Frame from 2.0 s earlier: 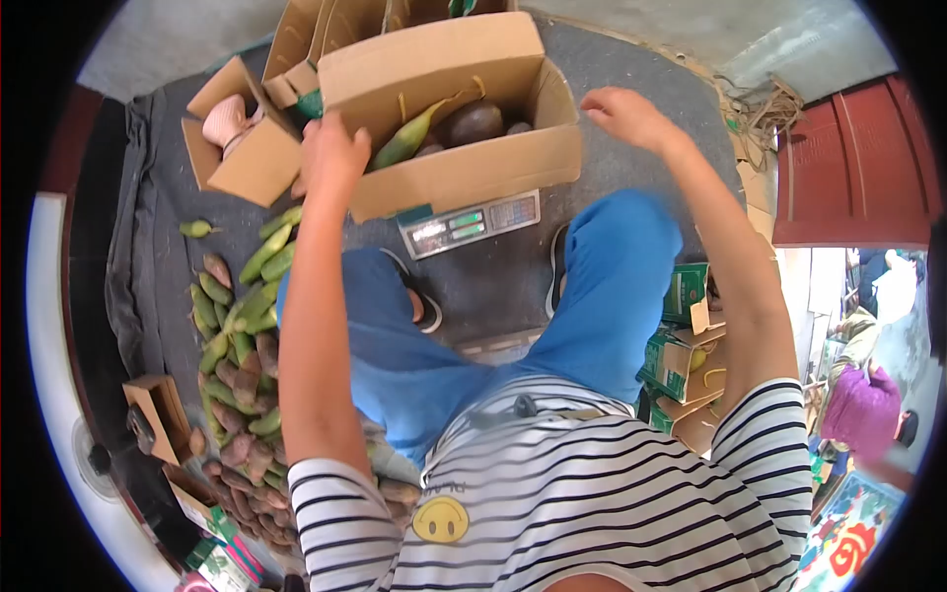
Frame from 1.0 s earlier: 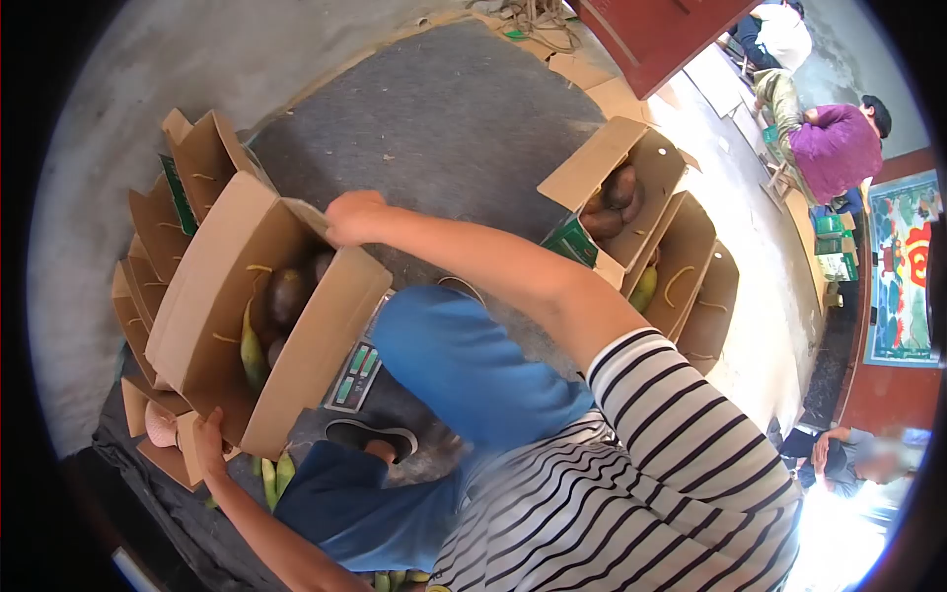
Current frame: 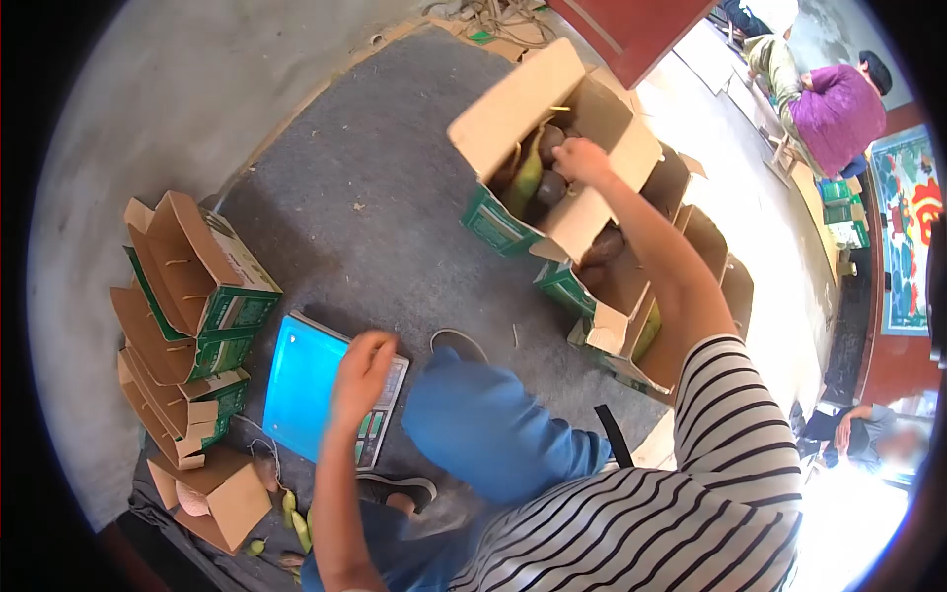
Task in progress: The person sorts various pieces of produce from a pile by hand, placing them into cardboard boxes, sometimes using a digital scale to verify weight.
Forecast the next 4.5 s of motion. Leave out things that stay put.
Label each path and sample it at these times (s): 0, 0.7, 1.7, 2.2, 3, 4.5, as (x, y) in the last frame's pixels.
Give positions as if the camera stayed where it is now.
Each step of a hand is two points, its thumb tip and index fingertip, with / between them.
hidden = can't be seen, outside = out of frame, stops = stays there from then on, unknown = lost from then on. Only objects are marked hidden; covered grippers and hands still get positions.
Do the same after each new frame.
cardboard box filled with radishes: (550, 163) (517, 188) stops
green and brown cardboard box: (204, 266) (204, 266) (174, 304) (320, 296) (323, 310) (263, 513)
left hand: (390, 347)/(391, 342) (338, 503)/(321, 492) (339, 516)/(319, 507) (351, 517)/(332, 507) (349, 513)/(331, 505) (258, 564)/(249, 564)
right hand: (555, 154)/(565, 157) (646, 48)/(777, 1) (203, 292)/(203, 282) (466, 351)/(461, 337) (334, 356)/(338, 290) (304, 463)/(293, 458)

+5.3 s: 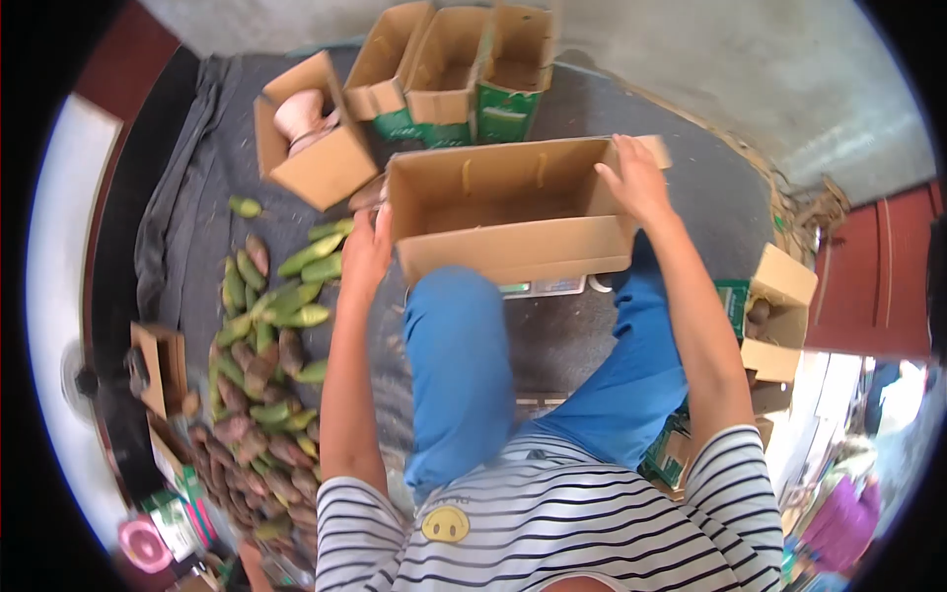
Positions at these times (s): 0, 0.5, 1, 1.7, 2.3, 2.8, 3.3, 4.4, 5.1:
green and brown cardboard box: (511, 207) (484, 201) (470, 209) (470, 212) (473, 207) (486, 190) (502, 197) (469, 209) (465, 214)
brownish purple radish: hidden (256, 366) (256, 366) (256, 366) (272, 352) (314, 364) (360, 208) hidden hidden
left hand: (384, 211)/(376, 216) (410, 403)/(397, 396) (348, 395)/(340, 395) (278, 378)/(256, 368) (295, 366)/(272, 369) (334, 374)/(317, 380) (387, 250)/(333, 200) (304, 456)/(294, 458) (280, 442)/(271, 444)
right hand: (601, 164)/(618, 137) (533, 241)/(528, 223) (529, 238)/(523, 222) (529, 236)/(522, 221) (530, 233)/(525, 219) (531, 233)/(525, 217) (537, 233)/(539, 222) (531, 232)/(524, 219) (524, 230)/(519, 218)

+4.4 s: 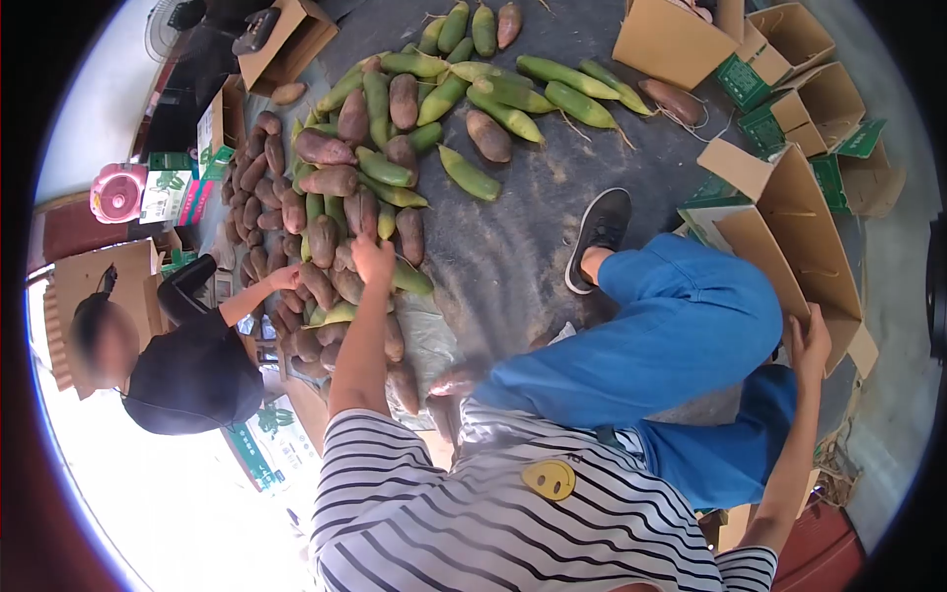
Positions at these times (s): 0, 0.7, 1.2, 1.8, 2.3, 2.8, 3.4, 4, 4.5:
tapered purple radish: (361, 212) (368, 206) (533, 300) stops
slender purple radish: hidden hidden (361, 236) (364, 239) (401, 267) (393, 392) (401, 384) (401, 384) hidden
large green radish: (408, 277) (408, 277) (408, 277) (408, 277) (408, 277) (408, 277) (408, 277) (408, 277) (390, 270)
left hand: (382, 243)/(367, 234) (367, 207)/(352, 198) (384, 258)/(371, 239) (357, 244)/(349, 248) (403, 276)/(383, 266) (410, 421)/(403, 407) (476, 358)/(462, 333) (543, 315)/(532, 275) (416, 278)/(394, 292)

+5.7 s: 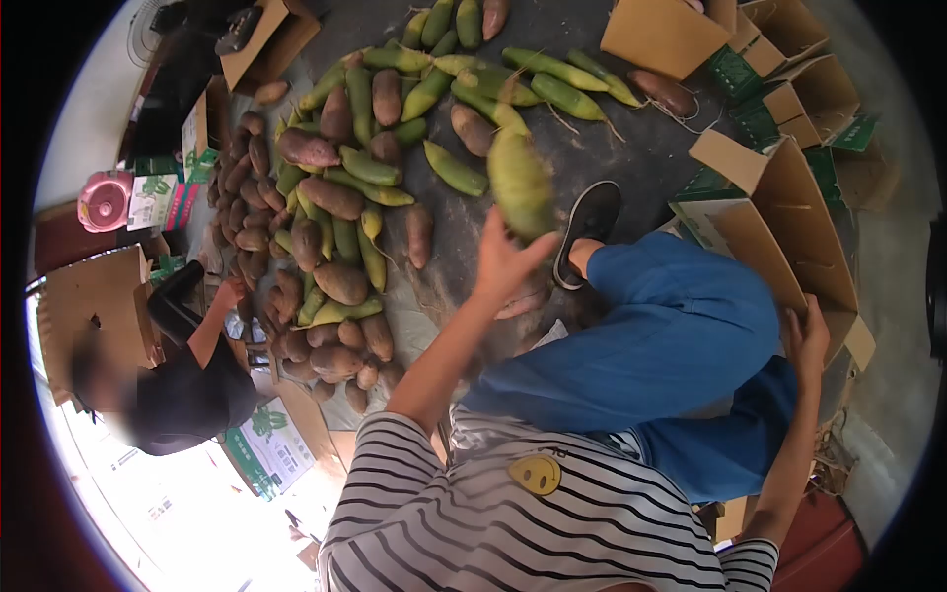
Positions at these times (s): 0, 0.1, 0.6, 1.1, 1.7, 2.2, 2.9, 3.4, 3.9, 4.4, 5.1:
green and brown cardboard box: (777, 237) (785, 237) (809, 259) (819, 272) (822, 275) (829, 286) (840, 312) (826, 299) (839, 289) (810, 297) (797, 280)
large green radish: (519, 175) (674, 164) (837, 292) hidden hidden hidden hidden hidden hidden hidden hidden
left hand: (555, 236)/(523, 204) (663, 235)/(642, 162) (805, 276)/(832, 251) (799, 376)/(819, 358) (793, 367)/(811, 353) (795, 369)/(813, 353) (797, 367)/(814, 355) (790, 368)/(812, 351) (800, 369)/(819, 354) (816, 364)/(829, 345) (839, 341)/(851, 311)
right hand: (794, 310)/(800, 297) (795, 310)/(802, 297) (790, 317)/(802, 303) (795, 318)/(800, 312) (800, 322)/(803, 317) (800, 324)/(803, 321) unknown

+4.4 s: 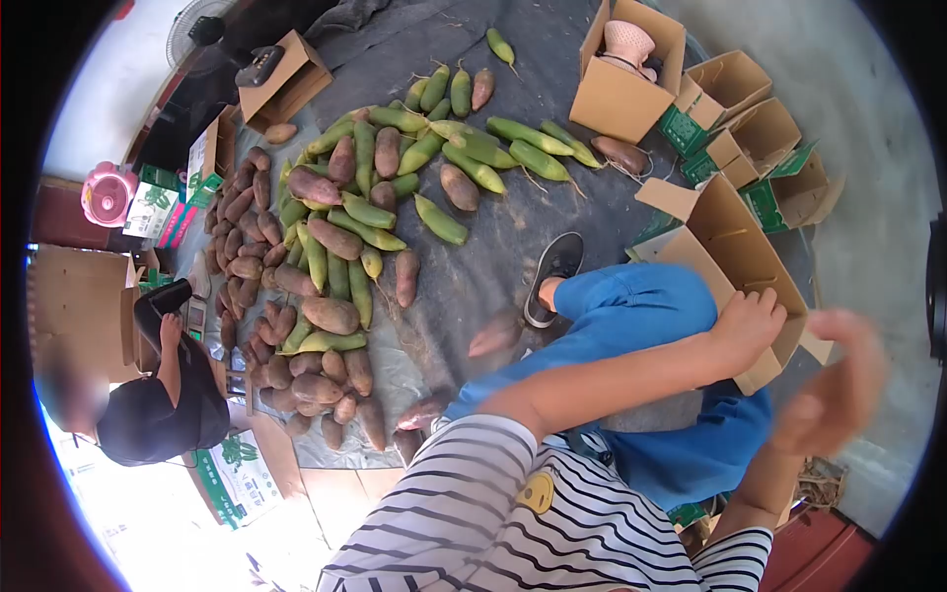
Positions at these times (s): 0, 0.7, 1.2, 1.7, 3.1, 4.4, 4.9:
left hand: (760, 340)/(768, 319) (766, 298)/(773, 275) (728, 285)/(758, 252) (770, 285)/(762, 255) (767, 264)/(762, 249) stops
right hand: (800, 398)/(836, 323) (674, 311)/(672, 272) (666, 302)/(657, 272) (663, 316)/(651, 279) (627, 497)/(618, 490) (613, 500)/(609, 497) (617, 511)/(608, 499)

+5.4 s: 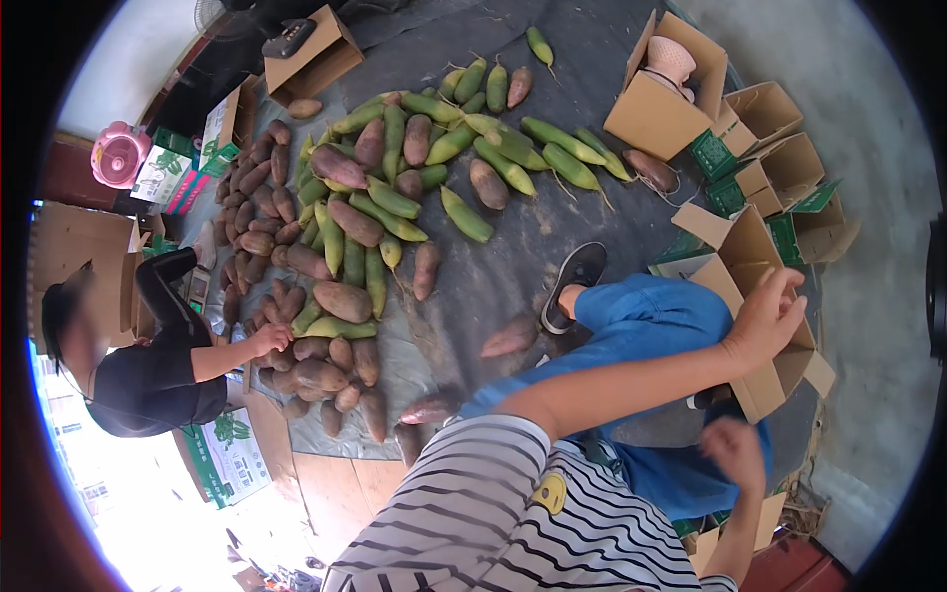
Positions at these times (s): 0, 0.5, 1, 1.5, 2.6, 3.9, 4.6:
green and brown cardboard box: (747, 296) (738, 271) (716, 257) (714, 249) (778, 284) (725, 245) (759, 291)
short green radish: (394, 198) (394, 198) (389, 197) (399, 202) (752, 314) hidden hidden
stubby green radish: (465, 216) (465, 216) (465, 216) (465, 216) (465, 216) (489, 236) (786, 287)
left hand: (800, 301)/(797, 279) (477, 241)/(470, 239) (412, 204)/(410, 215) (411, 207)/(415, 215) (511, 300)/(503, 285) (487, 238)/(492, 246) (777, 287)/(785, 241)
right hand: (709, 439)/(705, 439) (747, 356)/(763, 332) (746, 344)/(754, 333) stops

